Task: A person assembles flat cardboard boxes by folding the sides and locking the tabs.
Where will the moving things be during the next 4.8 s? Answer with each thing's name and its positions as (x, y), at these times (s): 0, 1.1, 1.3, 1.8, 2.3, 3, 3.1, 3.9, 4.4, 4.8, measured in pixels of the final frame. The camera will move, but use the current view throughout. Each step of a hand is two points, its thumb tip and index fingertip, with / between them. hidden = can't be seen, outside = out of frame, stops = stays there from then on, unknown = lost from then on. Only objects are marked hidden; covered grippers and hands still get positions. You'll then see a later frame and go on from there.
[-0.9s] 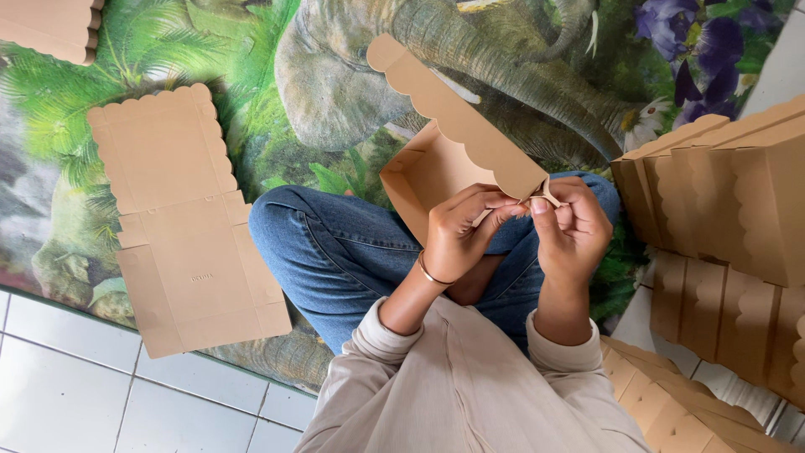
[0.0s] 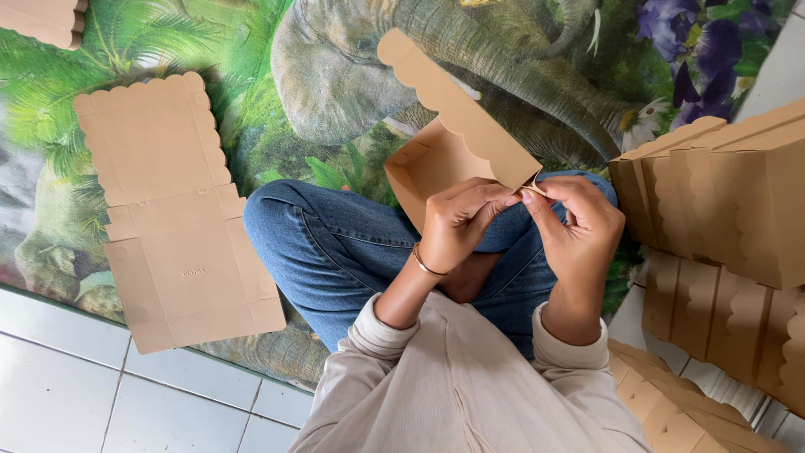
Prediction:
partly folded brown cardboard box with scalloped lid: (450, 143) (447, 147) (447, 144) (455, 139) (480, 140) (440, 151) (438, 155) (471, 140) (448, 121) (423, 106)
left hand: (520, 198)/(522, 197) (511, 203)/(507, 203) (510, 195)/(506, 197) (511, 190)/(512, 194) (523, 181)/(524, 181) (528, 192)/(530, 177) (527, 196)/(529, 180) (403, 171)/(360, 184) (375, 91)/(384, 65) (397, 133)/(408, 116)
right hand: (527, 189)/(534, 191) (531, 199)/(537, 203) (529, 199)/(536, 201) (524, 203)/(532, 207) (533, 195)/(545, 194) (546, 191)/(552, 194) (546, 195)/(554, 197) (623, 99)/(614, 107) (569, 68)/(611, 46) (428, 136)/(416, 134)

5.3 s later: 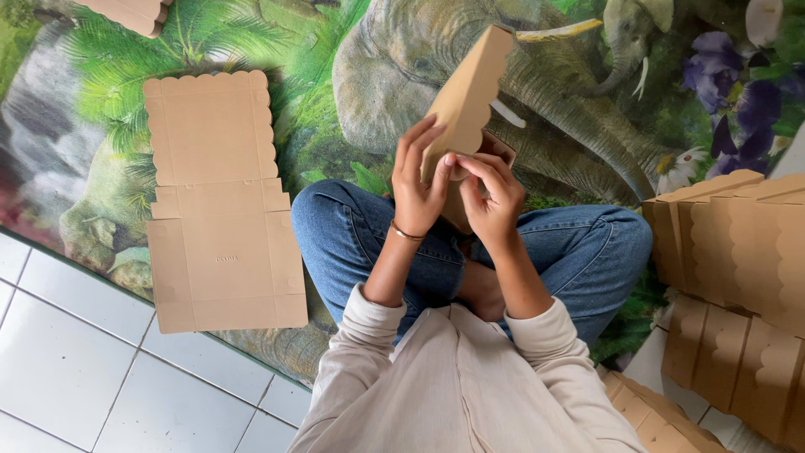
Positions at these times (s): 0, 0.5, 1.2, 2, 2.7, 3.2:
partly folded brown cardboard box with scalloped lid: (468, 126) (466, 131) (468, 145) (475, 149) (481, 153) (482, 149)
left hand: (450, 152)/(441, 126) (412, 184)/(408, 180) (417, 197)/(412, 191) (414, 193)/(410, 192) (411, 197)/(411, 192) (418, 193)/(414, 189)
right hand: (470, 166)/(457, 157) (437, 178)/(449, 176) (432, 197)/(436, 194) (434, 198)/(430, 197) (424, 191)/(432, 195) (424, 184)/(428, 189)

